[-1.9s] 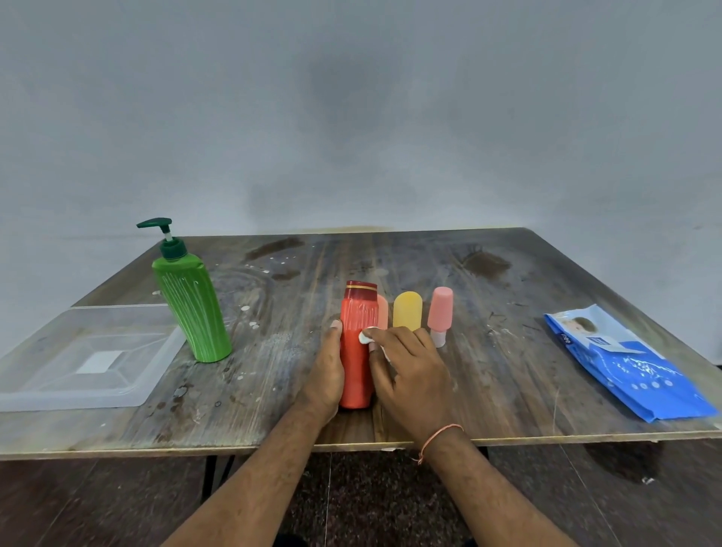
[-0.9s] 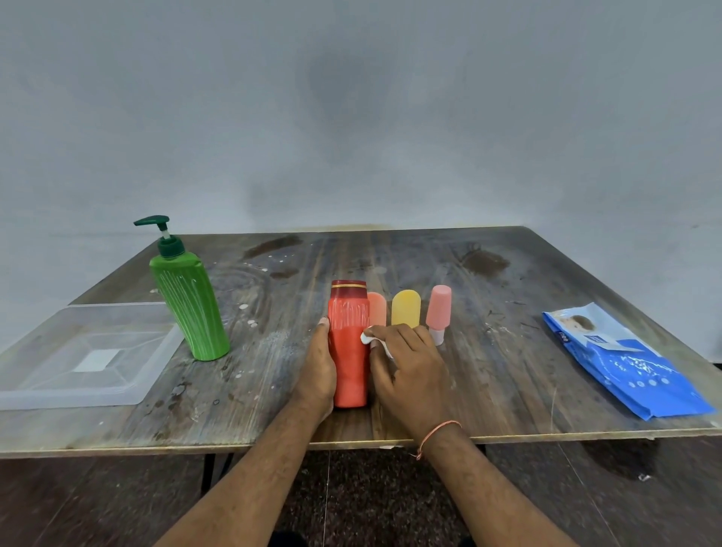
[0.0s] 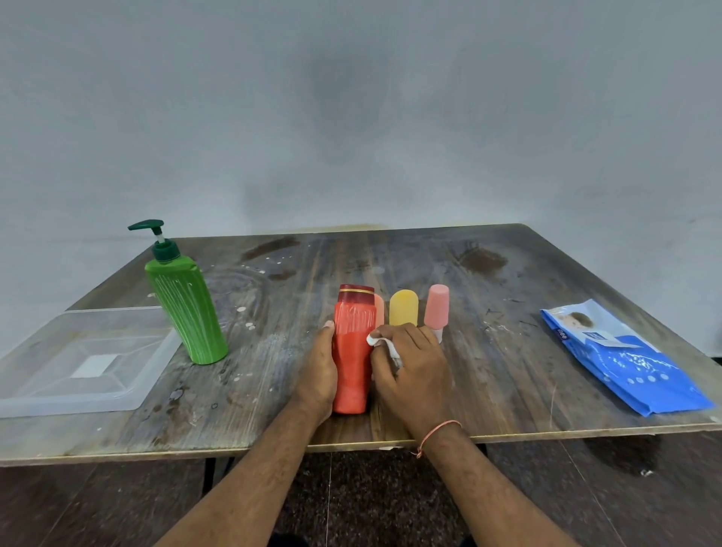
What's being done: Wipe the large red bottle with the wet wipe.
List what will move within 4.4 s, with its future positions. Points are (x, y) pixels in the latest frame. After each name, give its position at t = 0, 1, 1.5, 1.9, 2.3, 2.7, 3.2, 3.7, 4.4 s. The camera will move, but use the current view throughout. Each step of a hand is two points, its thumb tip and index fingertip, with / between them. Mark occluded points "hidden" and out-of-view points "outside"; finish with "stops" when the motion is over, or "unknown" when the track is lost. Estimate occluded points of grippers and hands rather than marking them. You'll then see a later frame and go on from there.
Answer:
white wet wipe: (384, 345) (382, 340) (381, 331) (382, 327) (383, 322) (379, 320) (381, 323) (379, 318) (376, 323)
left hand: (330, 324)/(367, 334) (335, 325)/(371, 339) (336, 322)/(373, 344) (338, 326)/(373, 346) (336, 328)/(375, 346) (337, 329)/(375, 345) stops
right hand: (383, 343)/(375, 336) (385, 340)/(376, 332) (389, 337)/(381, 324) (392, 334)/(383, 319) (393, 332)/(385, 312) (387, 331)/(379, 312) (389, 332)/(379, 320) stops

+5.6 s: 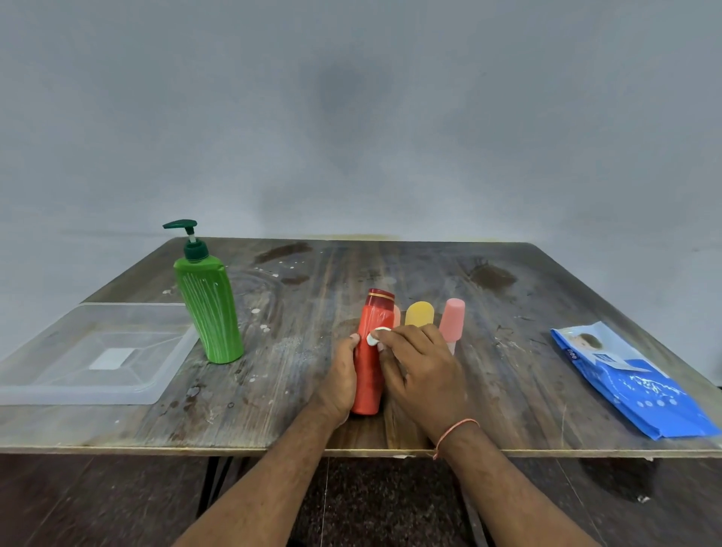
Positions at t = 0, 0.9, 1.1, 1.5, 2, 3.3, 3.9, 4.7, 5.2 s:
white wet wipe: (377, 335) (372, 343) (368, 327) (370, 321) (380, 334) (393, 316) (377, 316) (371, 327) (363, 345)
right hand: (389, 345)/(382, 333) (386, 345)/(378, 338) (381, 335)/(371, 325) (384, 330)/(375, 320) (392, 337)/(385, 329) (396, 317)/(391, 309) (379, 321)/(375, 308) (376, 327)/(370, 319) (369, 343)/(363, 336)

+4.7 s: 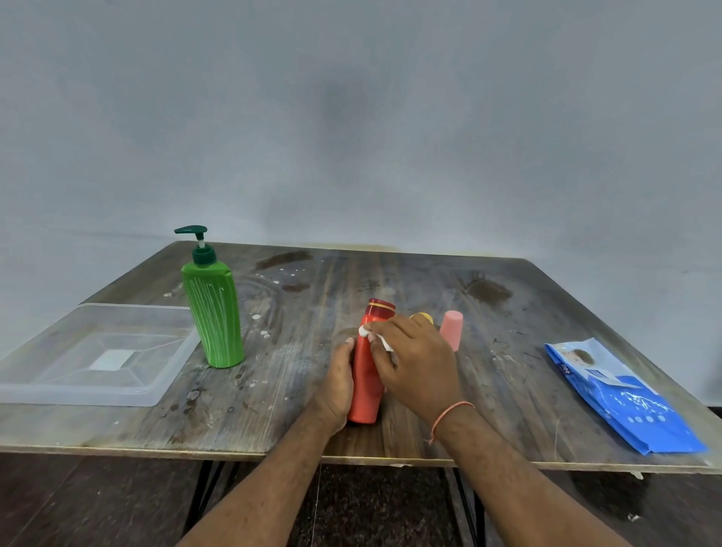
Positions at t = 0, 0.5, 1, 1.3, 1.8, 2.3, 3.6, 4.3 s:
large red bottle: (369, 361) (366, 356) (361, 351) (359, 353) stops
white wet wipe: (372, 336) (365, 353) (354, 370) (355, 368) (351, 366) (352, 373) (365, 401) (370, 393)
left hand: (351, 340)/(387, 351) (348, 337)/(383, 349) (343, 333)/(378, 350) (342, 333)/(375, 350) (340, 333)/(373, 348) (337, 327)/(377, 348) (330, 329)/(371, 348) (331, 327)/(371, 345)
right hand: (378, 337)/(372, 328) (370, 352)/(364, 345) (362, 374)/(357, 364) (361, 369)/(356, 359) (360, 374)/(354, 365) (362, 380)/(356, 371) (371, 404)/(366, 396) (371, 393)/(365, 383)

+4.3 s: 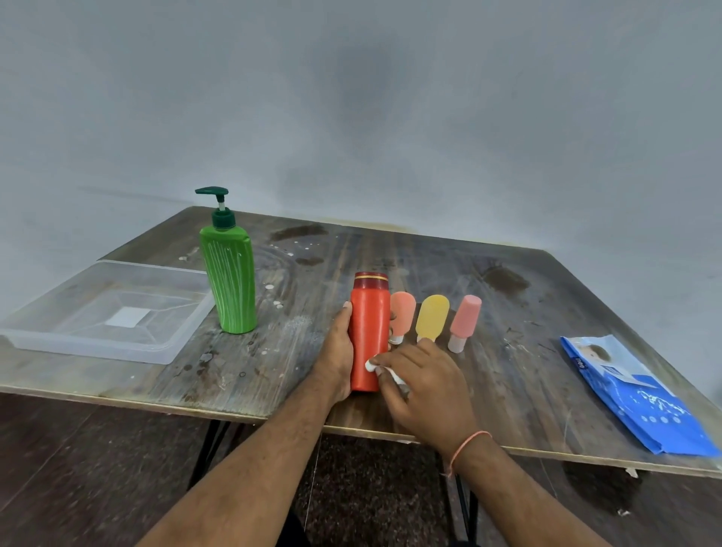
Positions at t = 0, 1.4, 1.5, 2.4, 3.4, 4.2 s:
white wet wipe: (381, 370) (357, 360) (357, 381) (367, 364) (363, 384) (383, 313)
right hand: (382, 370)/(377, 360) (367, 363)/(362, 357) (365, 383)/(362, 382) (364, 359)/(364, 359) (371, 391)/(366, 388) (389, 315)/(383, 306)

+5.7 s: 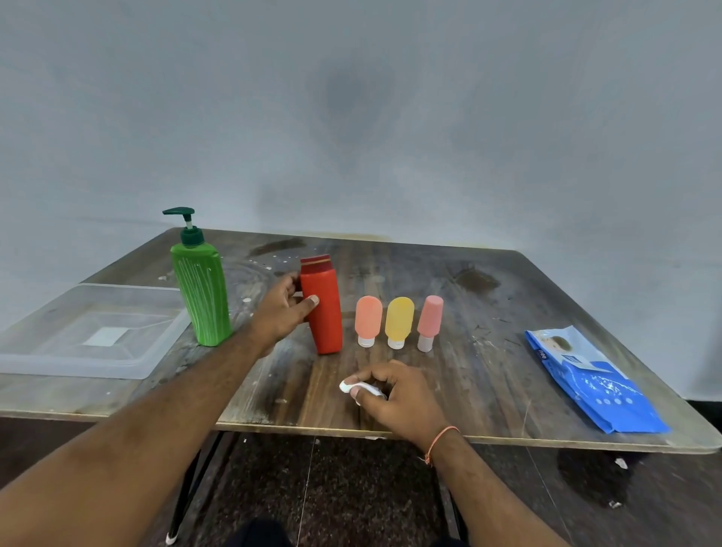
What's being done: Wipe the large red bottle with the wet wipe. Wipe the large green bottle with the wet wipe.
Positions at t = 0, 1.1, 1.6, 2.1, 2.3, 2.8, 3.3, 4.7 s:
green pump bottle: (201, 288) (201, 288) (201, 288) (201, 288) (201, 288) (204, 288) (260, 311) (289, 330)
white wet wipe: (360, 388) (360, 386) (360, 386) (360, 386) (360, 386) (359, 386) (360, 385) (332, 367)
left hand: (315, 299)/(311, 279) (325, 299)/(327, 274) (327, 304)/(323, 275) (290, 308)/(279, 283) (238, 300)/(205, 274) (237, 304)/(196, 291) (291, 319)/(264, 306) (253, 309)/(310, 308)
right hand: (355, 388)/(347, 378) (356, 386)/(347, 377) (356, 386)/(348, 377) (354, 388)/(347, 379) (354, 389)/(347, 382) (353, 389)/(345, 382) (355, 388)/(347, 381) (327, 367)/(321, 360)

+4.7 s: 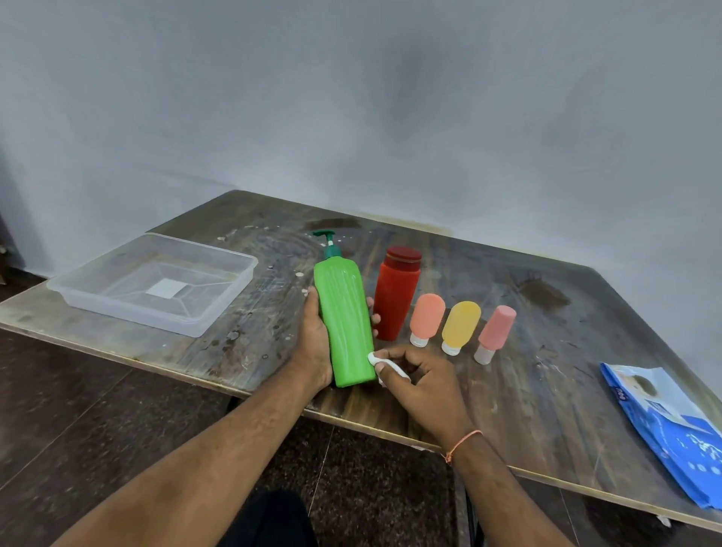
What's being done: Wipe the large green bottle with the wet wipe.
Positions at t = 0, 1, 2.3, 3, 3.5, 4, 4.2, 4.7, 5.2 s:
white wet wipe: (387, 364) (387, 374) (379, 379) (366, 380) (364, 384) (358, 375) (360, 383) (360, 368) (372, 371)
left hand: (311, 288)/(370, 297) (312, 288)/(370, 295) (319, 287)/(376, 310) stops
right hand: (381, 364)/(376, 355) (380, 373)/(374, 363) (371, 372)/(364, 364) (358, 376)/(353, 369) (356, 380)/(354, 375) (353, 368)/(350, 362) (352, 374)/(351, 370) (355, 362)/(353, 354) (365, 364)/(362, 359)

